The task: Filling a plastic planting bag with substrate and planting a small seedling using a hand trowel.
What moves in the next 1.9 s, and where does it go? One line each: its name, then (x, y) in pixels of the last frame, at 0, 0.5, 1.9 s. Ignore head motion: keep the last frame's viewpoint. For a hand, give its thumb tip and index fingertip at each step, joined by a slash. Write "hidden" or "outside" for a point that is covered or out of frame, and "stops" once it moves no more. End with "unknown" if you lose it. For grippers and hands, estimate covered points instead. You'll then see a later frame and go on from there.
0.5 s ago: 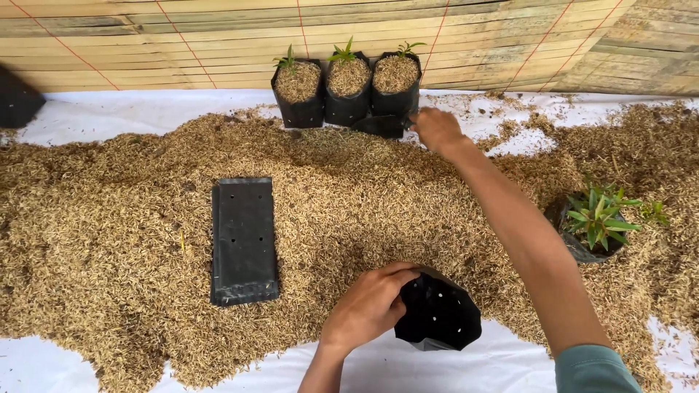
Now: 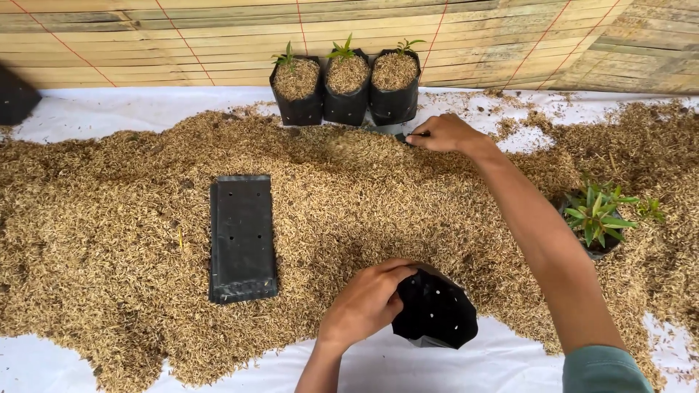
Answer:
black hand trowel: (391, 135) (456, 153) (483, 142)
right hand: (409, 140)/(412, 141) (479, 152)/(480, 134) (505, 137)/(506, 131)

